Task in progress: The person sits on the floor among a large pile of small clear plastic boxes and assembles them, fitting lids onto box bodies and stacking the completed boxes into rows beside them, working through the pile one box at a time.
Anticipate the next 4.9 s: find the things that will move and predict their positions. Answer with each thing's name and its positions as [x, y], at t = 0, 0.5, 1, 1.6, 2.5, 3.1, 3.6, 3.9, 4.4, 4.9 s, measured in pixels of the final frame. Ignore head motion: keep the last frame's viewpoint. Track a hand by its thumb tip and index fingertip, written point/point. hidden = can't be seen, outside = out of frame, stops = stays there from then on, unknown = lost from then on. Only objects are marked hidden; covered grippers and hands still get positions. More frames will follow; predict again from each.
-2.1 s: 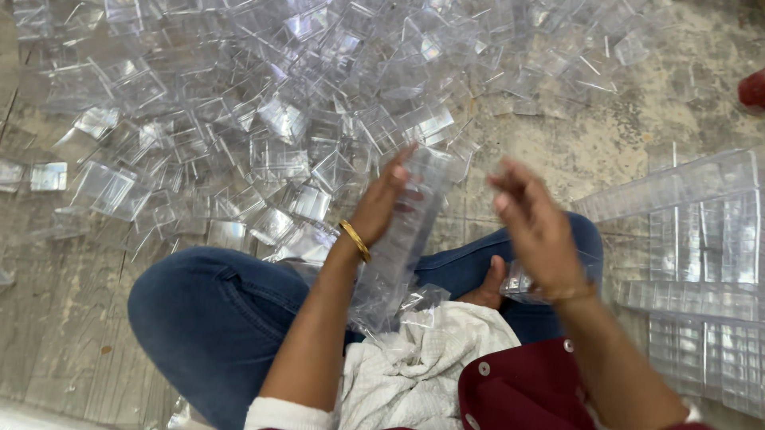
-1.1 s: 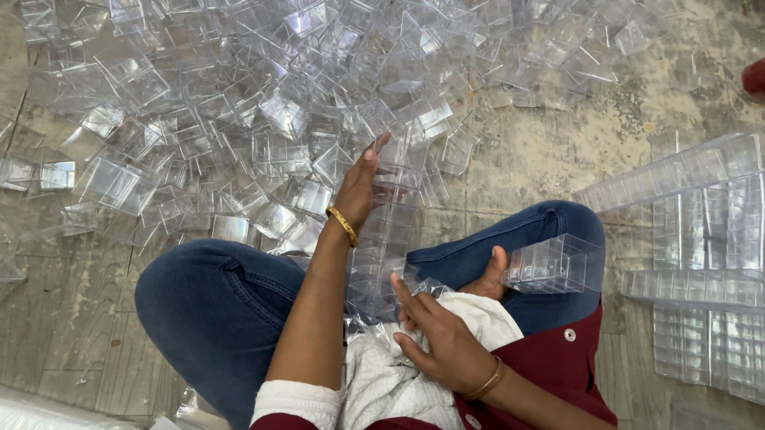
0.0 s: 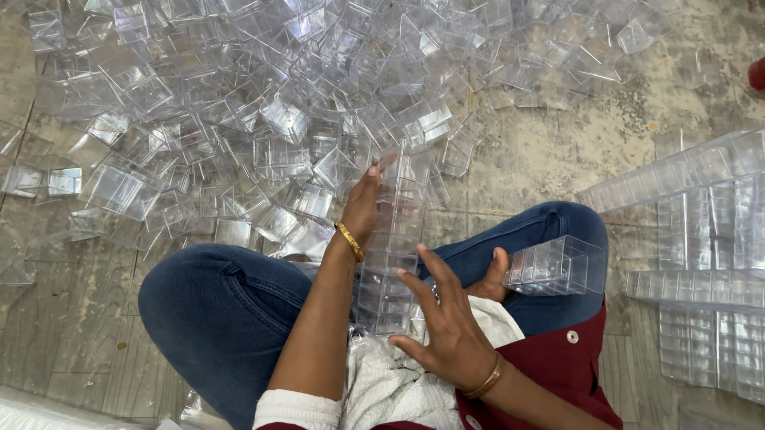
long stack of clear plastic boxes: [393, 239] [401, 246] [410, 249] [407, 249] [389, 238] [399, 239] [411, 241] [413, 243] [421, 245] [434, 256]
left hand: [371, 164]/[395, 155] [386, 170]/[412, 163] [396, 176]/[420, 168] [394, 175]/[418, 166] [365, 162]/[382, 151] [386, 167]/[405, 154] [402, 172]/[419, 156] [406, 173]/[422, 156] [417, 176]/[433, 160] [436, 191]/[460, 183]
right hand: [391, 344]/[401, 272] [392, 346]/[406, 269] [427, 281]/[432, 233] [433, 273]/[437, 243] [404, 332]/[405, 268] [414, 311]/[412, 278] [433, 278]/[449, 215] [438, 276]/[443, 219] [451, 259]/[454, 227] [508, 201]/[506, 168]

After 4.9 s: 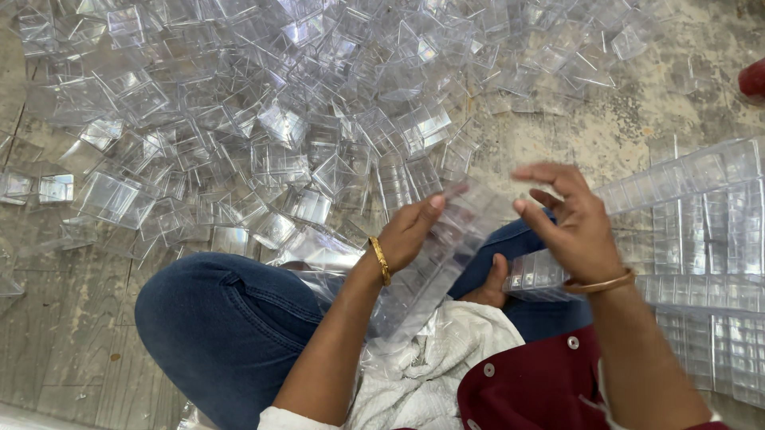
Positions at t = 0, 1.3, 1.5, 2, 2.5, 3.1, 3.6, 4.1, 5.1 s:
long stack of clear plastic boxes: [436, 263] [372, 254] [371, 256] [386, 259] [424, 260] [374, 237] [376, 223] [378, 227] [386, 229]
small clear plastic box: hidden [458, 160] [458, 160] [446, 187] [491, 161] [384, 141] [376, 127] [377, 134] [390, 133]
left hand: [439, 197]/[462, 189] [359, 173]/[366, 154] [348, 174]/[361, 167] [379, 185]/[384, 174] [437, 207]/[431, 169] [352, 168]/[362, 150] [344, 169]/[360, 152] [349, 172]/[359, 161] [356, 173]/[373, 156]
right hand: [512, 208]/[509, 175] [520, 198]/[508, 166] [459, 207]/[437, 170] [458, 172]/[441, 159] [485, 156]/[466, 160] [508, 176]/[500, 148] [405, 331]/[399, 289] [395, 342]/[401, 272] [393, 350]/[402, 278]

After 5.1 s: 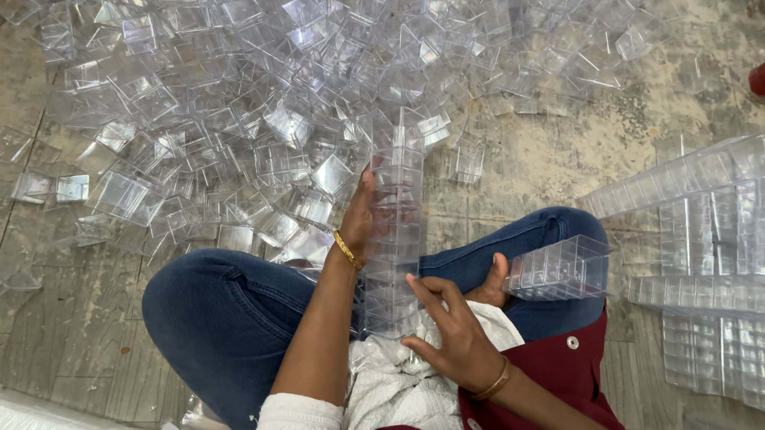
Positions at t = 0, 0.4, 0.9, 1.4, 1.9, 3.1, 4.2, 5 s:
long stack of clear plastic boxes: [394, 227] [409, 234] [420, 244] [426, 249] [438, 259] [438, 320] [570, 137] [659, 180]
short stack of clear plastic boxes: [558, 269] [558, 269] [558, 269] [558, 269] [558, 269] [558, 269] [523, 280] [538, 296]
small clear plastic box: [398, 131] [425, 145] [452, 155] [464, 161] [484, 172] hidden hidden hidden
left hand: [365, 171]/[382, 155] [386, 177]/[406, 162] [404, 185]/[418, 169] [419, 194]/[435, 174] [433, 208]/[449, 181] [375, 393]/[404, 310] [529, 181]/[517, 126] [555, 214]/[562, 171]
right hand: [400, 345]/[410, 274] [418, 333]/[419, 294] [440, 292]/[447, 232] [456, 277]/[457, 246] [489, 249]/[505, 193] [571, 299]/[567, 233] [495, 303]/[518, 276] [506, 299]/[538, 259]

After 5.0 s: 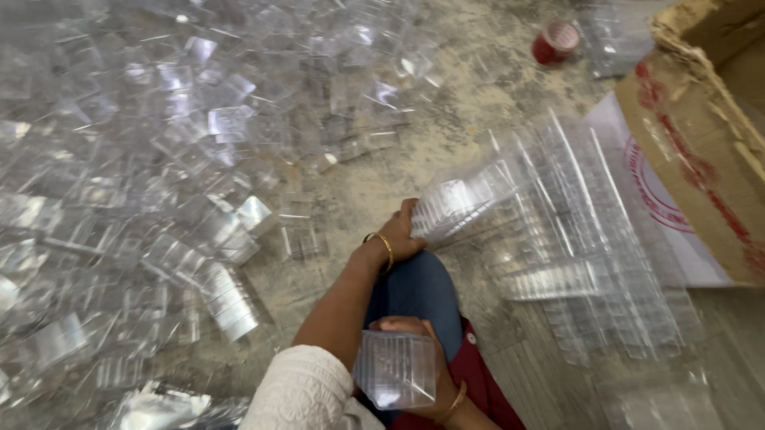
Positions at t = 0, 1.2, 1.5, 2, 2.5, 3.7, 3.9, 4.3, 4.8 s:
short stack of clear plastic boxes: [396, 368] [686, 254] [692, 248] [751, 297] [708, 220] [623, 189] [629, 183] [693, 199] [585, 191]
stack of nested clear plastic boxes: [553, 281] [553, 281] [560, 274] [593, 256] [567, 234] [542, 230] [545, 246] [641, 314] [627, 295]
left hand: [423, 241]/[414, 197] [393, 243]/[399, 240] [397, 255]/[402, 241] [404, 288]/[391, 253] [404, 297]/[389, 259] [407, 295]/[391, 257] [407, 295]/[391, 258] [392, 302]/[380, 264] [395, 300]/[382, 262]
right hand: [371, 382]/[385, 326] [583, 268]/[675, 270] [529, 290]/[599, 279] [551, 265]/[580, 249] [531, 246]/[570, 226] [489, 253]/[531, 226] [508, 269]/[549, 241] [611, 358]/[664, 342] [601, 342]/[646, 325]

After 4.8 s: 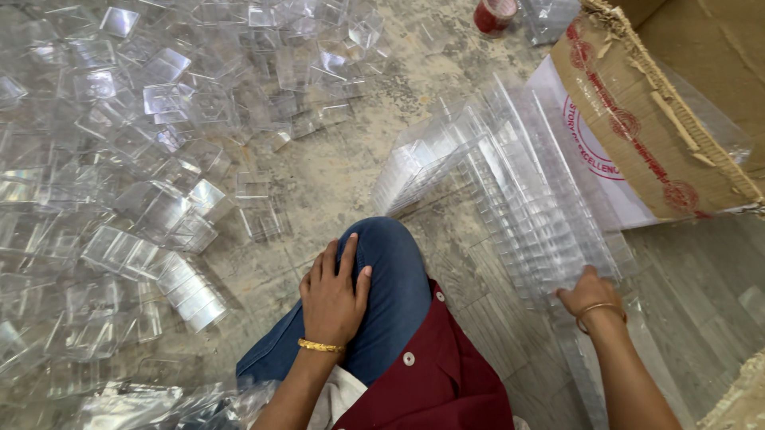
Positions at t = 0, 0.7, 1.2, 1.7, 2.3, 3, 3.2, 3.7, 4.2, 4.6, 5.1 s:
stack of nested clear plastic boxes: [574, 245] [561, 223] hidden hidden hidden hidden hidden hidden hidden hidden hidden
left hand: [367, 270]/[351, 235] [373, 269]/[356, 235] [360, 304]/[356, 281] [14, 371]/outside [161, 312]/[105, 295] outside outside [32, 309]/[5, 312] outside [60, 310]/[13, 359] [50, 353]/outside
right hand: [555, 290]/[591, 270] [539, 259]/[557, 254] [294, 230]/[293, 225] [273, 273]/[270, 260] [279, 261]/[276, 249] [278, 256]/[275, 246] [277, 257]/[274, 246] [278, 255]/[275, 246] [275, 254]/[273, 246] [269, 257]/[268, 248] [225, 323]/[199, 324]

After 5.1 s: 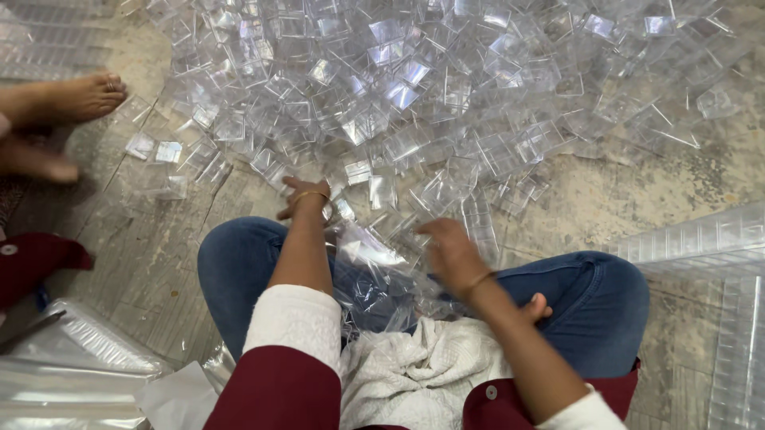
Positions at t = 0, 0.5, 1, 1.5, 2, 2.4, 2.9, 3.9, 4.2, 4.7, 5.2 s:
small clear plastic box: hidden hidden hidden [380, 191] [393, 195] [408, 205] [421, 242] [443, 262] [445, 261] [440, 265] [439, 258]
small clear plastic box: hidden hidden [420, 238] [420, 238] [443, 248] [477, 247] [492, 247] [465, 244] [463, 243] [458, 240] [451, 244]
left hand: [328, 178]/[277, 170] [372, 209]/[346, 160] [381, 213]/[354, 151] [376, 199]/[357, 164] [376, 196]/[373, 173] [401, 205]/[393, 191] [425, 239]/[412, 229] [442, 262]/[434, 235] [425, 233]/[439, 250] [422, 233]/[436, 229] [446, 257]/[437, 211]
right hand: [430, 241]/[416, 228] [420, 273]/[401, 251] [417, 267]/[404, 252] [420, 270]/[407, 257] [457, 272]/[466, 232] [473, 265]/[506, 237] [501, 255]/[504, 234] [468, 265]/[481, 232] [477, 267]/[484, 235] [465, 270]/[482, 235] [454, 276]/[469, 237]

